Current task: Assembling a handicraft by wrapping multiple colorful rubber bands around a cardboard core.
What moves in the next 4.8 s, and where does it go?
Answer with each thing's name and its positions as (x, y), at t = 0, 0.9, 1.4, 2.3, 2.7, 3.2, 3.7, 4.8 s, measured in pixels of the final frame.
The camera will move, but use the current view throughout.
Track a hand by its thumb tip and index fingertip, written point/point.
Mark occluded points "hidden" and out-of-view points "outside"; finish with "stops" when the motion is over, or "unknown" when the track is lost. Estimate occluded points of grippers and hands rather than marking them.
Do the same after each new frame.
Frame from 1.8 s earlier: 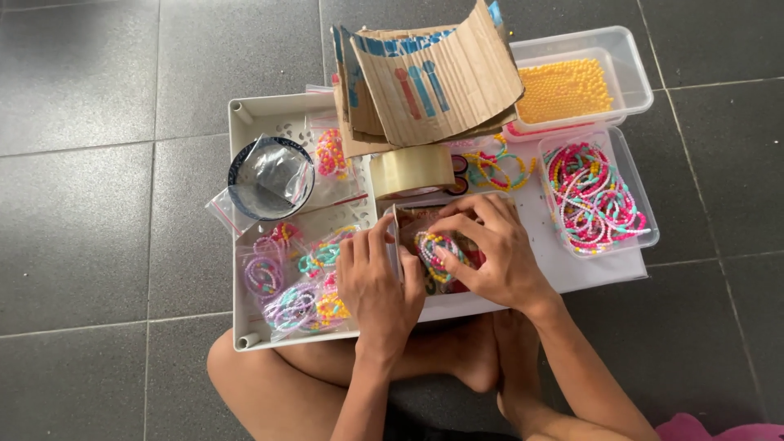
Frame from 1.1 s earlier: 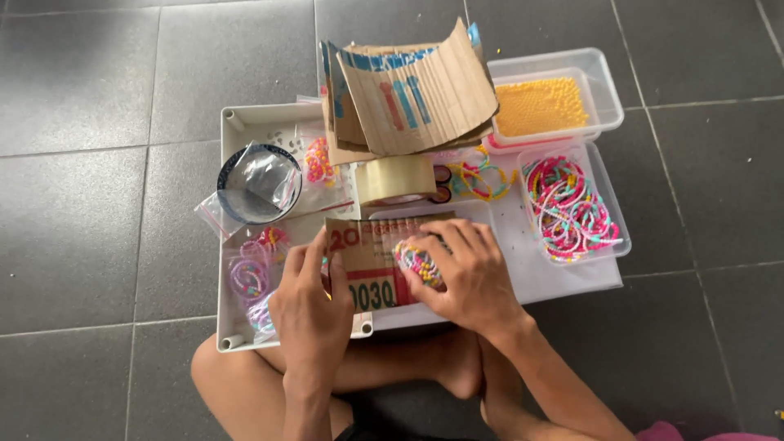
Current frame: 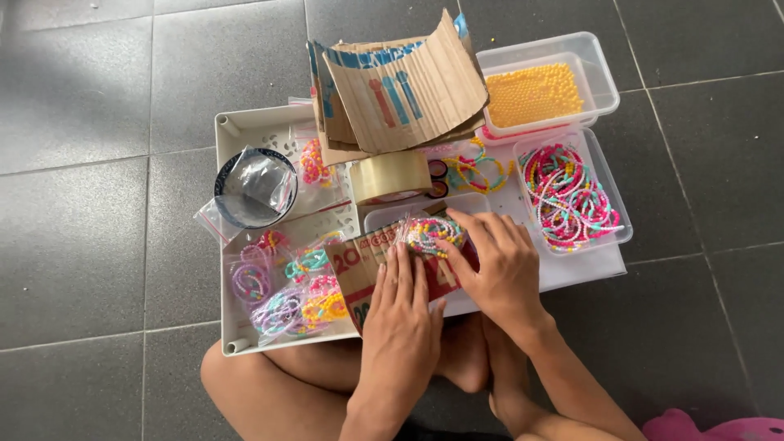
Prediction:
cardboard strip with red print and 20030: (404, 267) (421, 269) (422, 272) (434, 282) (434, 287) (434, 277) (433, 287) (440, 286)
small clear bag of multicolored bands: (430, 235) (428, 239) (420, 246) (425, 251) (427, 257) (426, 239) (421, 241) (431, 241)
left hand: (442, 303)/(417, 260) (404, 260)/(387, 216) (418, 255)/(423, 234) (430, 283)/(413, 249) (438, 282)/(411, 231) (419, 267)/(413, 225) (420, 259)/(406, 223) (409, 235)/(401, 221)
right hand: (441, 243)/(453, 210) (431, 251)/(445, 226) (417, 243)/(419, 228) (428, 238)/(424, 230) (436, 240)/(426, 235) (428, 239)/(436, 213) (424, 240)/(433, 227) (431, 239)/(429, 216)

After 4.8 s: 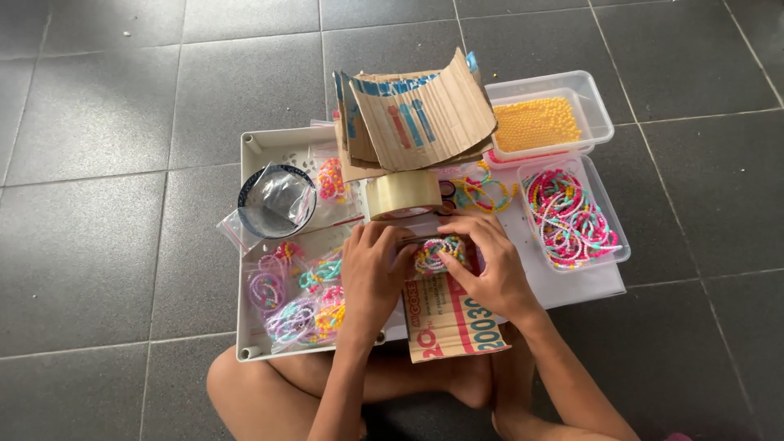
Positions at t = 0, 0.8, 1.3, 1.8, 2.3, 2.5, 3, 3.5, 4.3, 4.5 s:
small clear bag of multicolored bands: (440, 255) (443, 249) (441, 252) (440, 252) (439, 259) (439, 263) (436, 272) hidden hidden hidden
left hand: (418, 249)/(411, 236) (410, 240)/(415, 232) (417, 245)/(411, 234) (414, 245)/(413, 234) (426, 262)/(426, 245) (416, 270)/(422, 250) (433, 288)/(430, 264) (421, 291)/(433, 249) (434, 282)/(441, 254) (435, 283)/(440, 252)
right hand: (440, 253)/(438, 231) (445, 244)/(441, 230) (445, 244)/(436, 227) (440, 255)/(432, 230) (445, 266)/(434, 243) (447, 271)/(438, 249) (446, 284)/(447, 263) (453, 277)/(443, 264) (450, 292)/(449, 276) (446, 293)/(448, 274)

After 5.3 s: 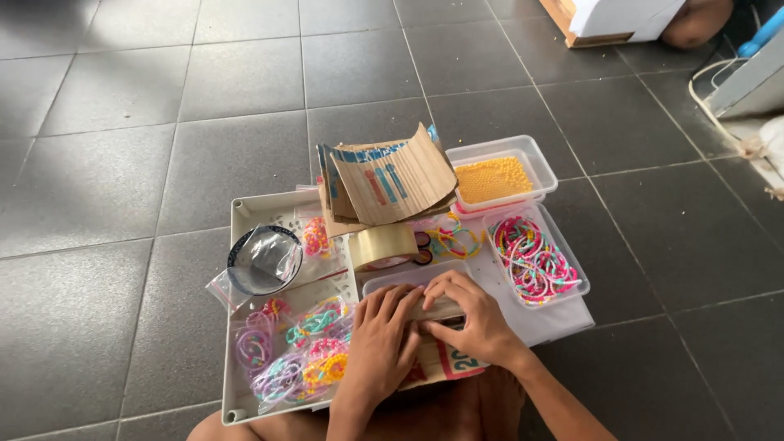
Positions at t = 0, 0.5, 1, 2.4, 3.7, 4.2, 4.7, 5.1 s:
cardboard strip with red print and 20030: (434, 334) (427, 337) (427, 326) (419, 309) (415, 299) stops
left hand: (417, 330)/(421, 288) (411, 330)/(419, 292) (408, 327)/(415, 280) (404, 313)/(401, 302) (397, 298)/(386, 281) (405, 286)/(415, 262) (394, 288)/(410, 266) (384, 288)/(404, 262)
right hand: (428, 329)/(430, 309) (428, 331)/(428, 310) (424, 321)/(426, 273) (417, 295)/(413, 266) (430, 289)/(412, 257) (425, 285)/(409, 258) (428, 292)/(411, 261) (431, 290)/(412, 270)

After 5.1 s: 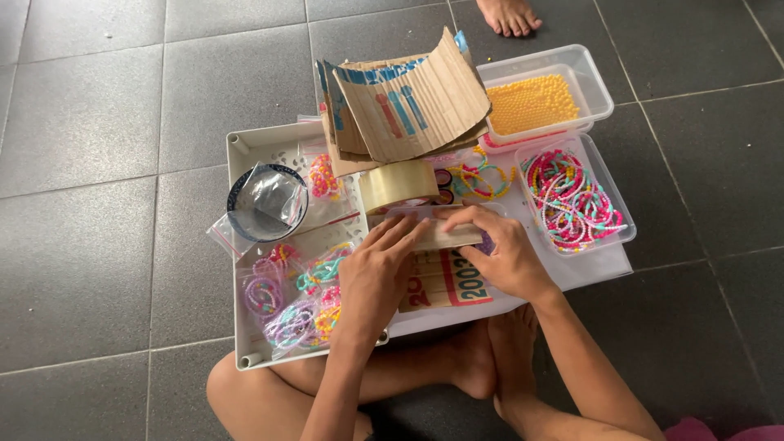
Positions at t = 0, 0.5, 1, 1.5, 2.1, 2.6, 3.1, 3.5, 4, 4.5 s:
cardboard strip with red print and 20030: (443, 261) (442, 259) (445, 264) (446, 279) (444, 286) stops
left hand: (408, 247)/(430, 219) (411, 253)/(429, 221) (424, 244)/(433, 214) (430, 236)/(419, 205) (414, 233)/(415, 214) (410, 233)/(416, 216) (412, 236)/(417, 237) (410, 240)/(420, 236) (415, 239)/(416, 233) (415, 242)/(419, 239)
right hand: (459, 249)/(439, 227) (455, 250)/(449, 243) (455, 244)/(450, 229) (443, 250)/(449, 221) (443, 241)/(442, 218) (443, 240)/(442, 217) (442, 241)/(441, 212) (436, 248)/(439, 206) stops

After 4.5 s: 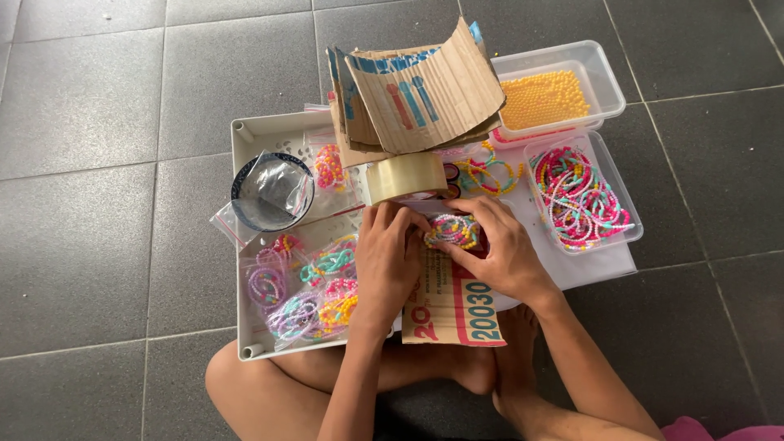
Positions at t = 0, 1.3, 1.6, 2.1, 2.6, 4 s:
left hand: (420, 235)/(424, 233) (418, 233)/(411, 229) (421, 230)/(410, 224) (422, 227)/(406, 234) (416, 227)/(402, 211) (417, 224)/(415, 207)

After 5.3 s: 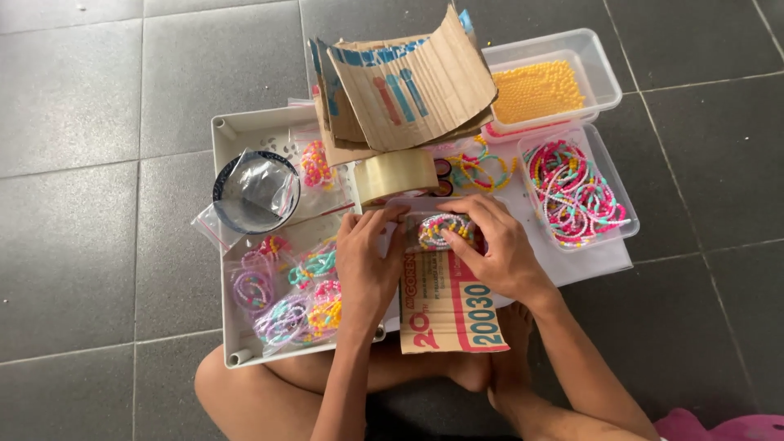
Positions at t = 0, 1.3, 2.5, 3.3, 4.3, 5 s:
left hand: (403, 224)/(410, 207) (406, 222)/(412, 212) (426, 234)/(429, 216) (426, 233)/(417, 226) (410, 236)/(420, 227) (418, 255)/(426, 229)

